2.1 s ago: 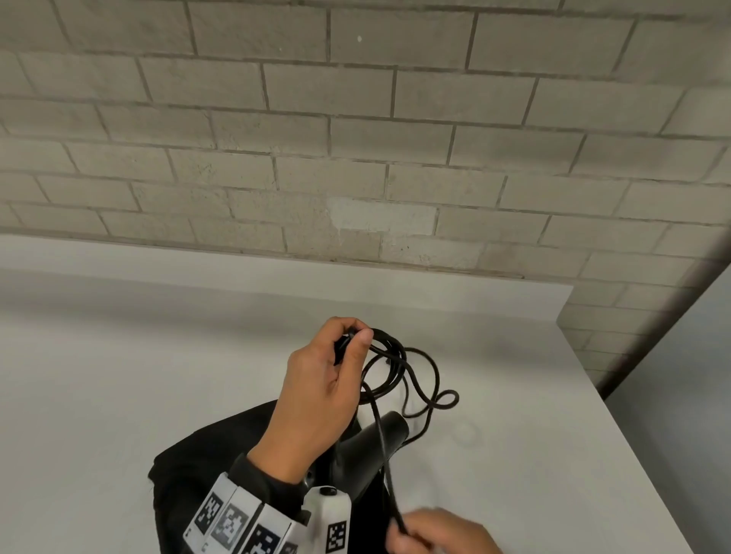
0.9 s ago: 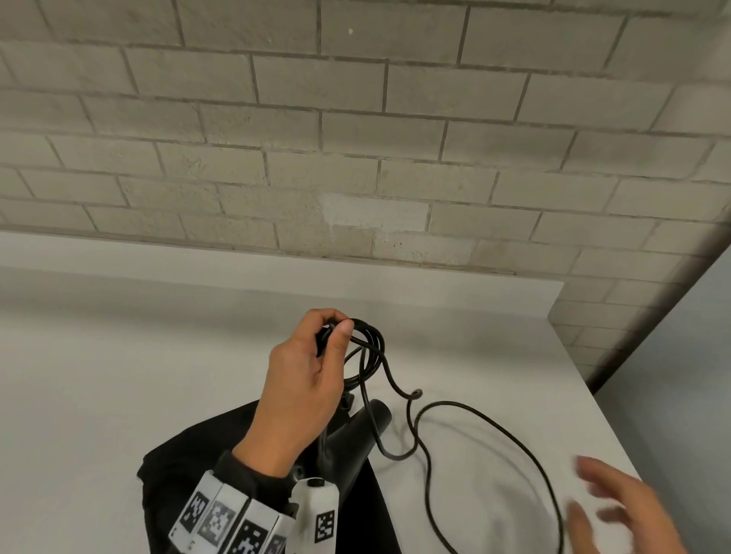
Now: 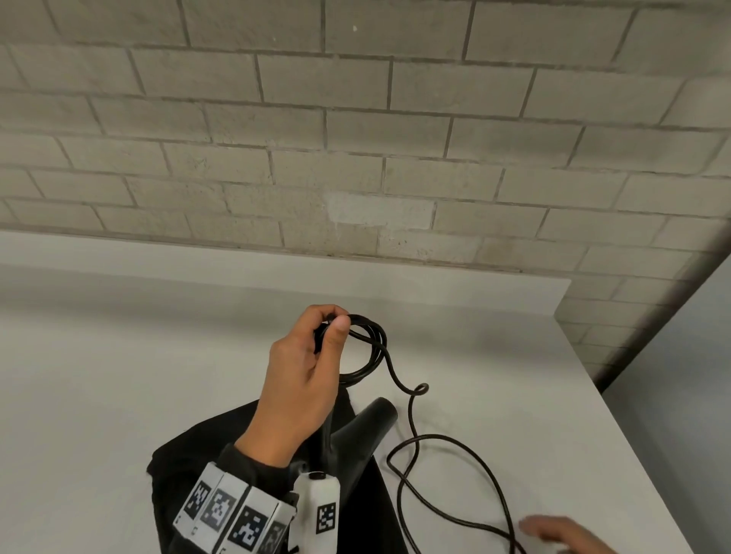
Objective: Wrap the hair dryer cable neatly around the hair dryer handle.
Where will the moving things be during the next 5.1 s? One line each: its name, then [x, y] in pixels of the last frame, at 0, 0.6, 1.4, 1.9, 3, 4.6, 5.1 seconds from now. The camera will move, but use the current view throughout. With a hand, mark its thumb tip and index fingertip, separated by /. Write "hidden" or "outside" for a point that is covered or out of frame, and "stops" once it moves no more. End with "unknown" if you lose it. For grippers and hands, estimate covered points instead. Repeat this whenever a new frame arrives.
black hair dryer power cable: [372, 360] [383, 363] [402, 378] [394, 367] [390, 354] [374, 357] [361, 350]
left hand: [344, 321]/[353, 322] [362, 332]/[369, 339] [401, 374]/[390, 379] [379, 363]/[376, 338] [383, 351]/[387, 353] [355, 334]/[357, 334] [331, 322]/[335, 322]

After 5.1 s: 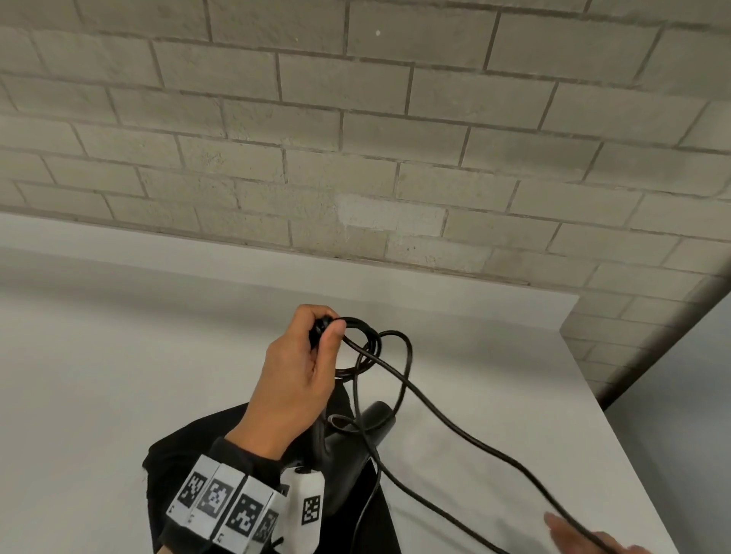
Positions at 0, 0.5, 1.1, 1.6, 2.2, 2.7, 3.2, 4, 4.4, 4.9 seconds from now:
black hair dryer power cable: [368, 356] [388, 368] hidden hidden hidden [372, 357] [385, 364] [385, 360] [401, 381] [404, 382]
left hand: [342, 327]/[345, 327] [369, 342]/[371, 340] unknown
right hand: outside/[707, 396] [583, 474]/[610, 481] unknown

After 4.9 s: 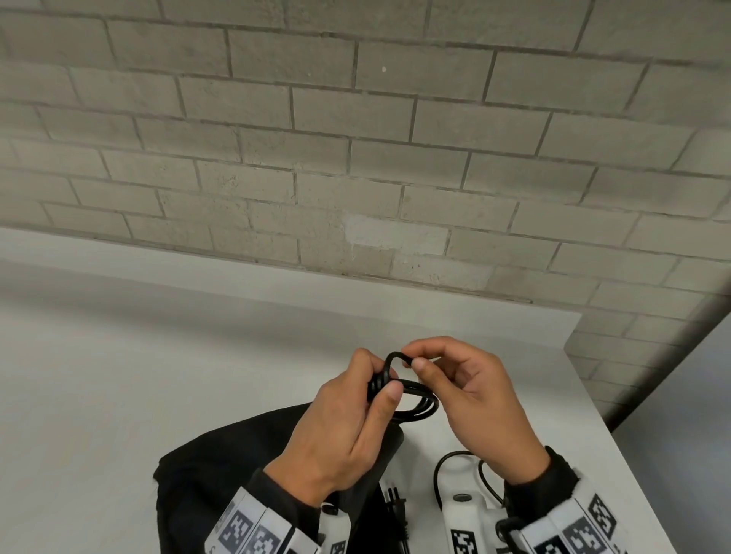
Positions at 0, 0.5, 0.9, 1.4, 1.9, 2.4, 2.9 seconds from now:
black hair dryer power cable: [409, 394] [404, 383] [414, 385] [401, 370] [400, 379] [399, 383] [396, 386]
left hand: [400, 384]/[393, 387] [392, 372]/[383, 358] [404, 376]/[402, 370] [398, 375]/[393, 364] [393, 368]/[394, 339] [386, 365]/[388, 352] [383, 365]/[384, 352]
right hand: [415, 359]/[403, 353] [400, 392]/[394, 374] [396, 411]/[394, 371] [387, 401]/[378, 397] [404, 422]/[388, 405] [424, 477]/[417, 469] outside/[443, 525]

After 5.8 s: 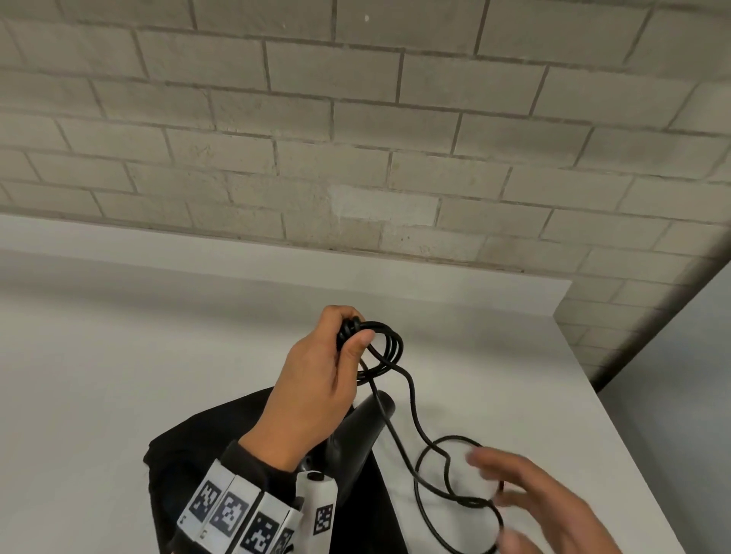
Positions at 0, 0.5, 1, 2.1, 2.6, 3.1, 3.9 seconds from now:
black hair dryer power cable: [382, 358] [372, 352] [379, 352] [388, 349] [399, 366] [394, 355] [384, 341]
left hand: [367, 332]/[366, 324] [356, 327]/[356, 320] [366, 331]/[363, 324] [407, 366]/[386, 346] [398, 365]/[387, 360] [389, 356]/[388, 341] [382, 343]/[384, 338]

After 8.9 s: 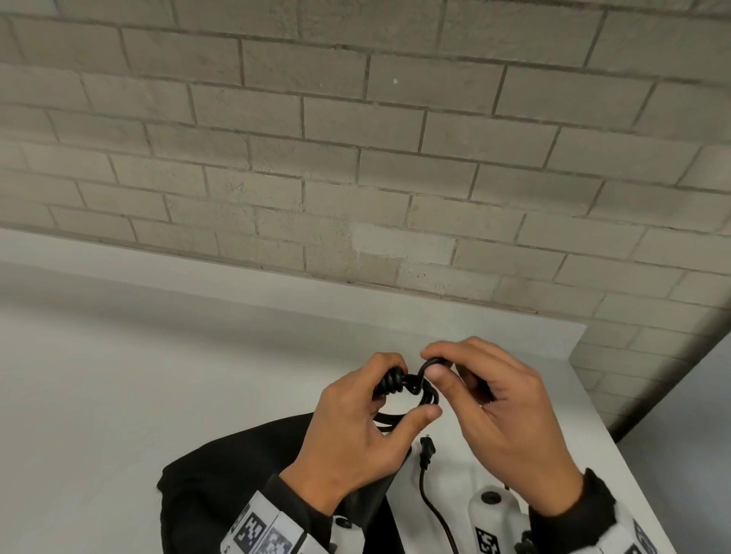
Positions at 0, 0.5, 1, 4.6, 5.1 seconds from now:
black hair dryer power cable: [415, 391] [422, 405] [419, 400] [397, 381] [402, 384]
left hand: [439, 409]/[412, 375] [427, 398]/[421, 386] [425, 396]/[417, 390] [386, 362]/[388, 355] [395, 367]/[397, 357]
right hand: [429, 372]/[419, 359] [429, 368]/[422, 369] [423, 412]/[411, 397] unknown

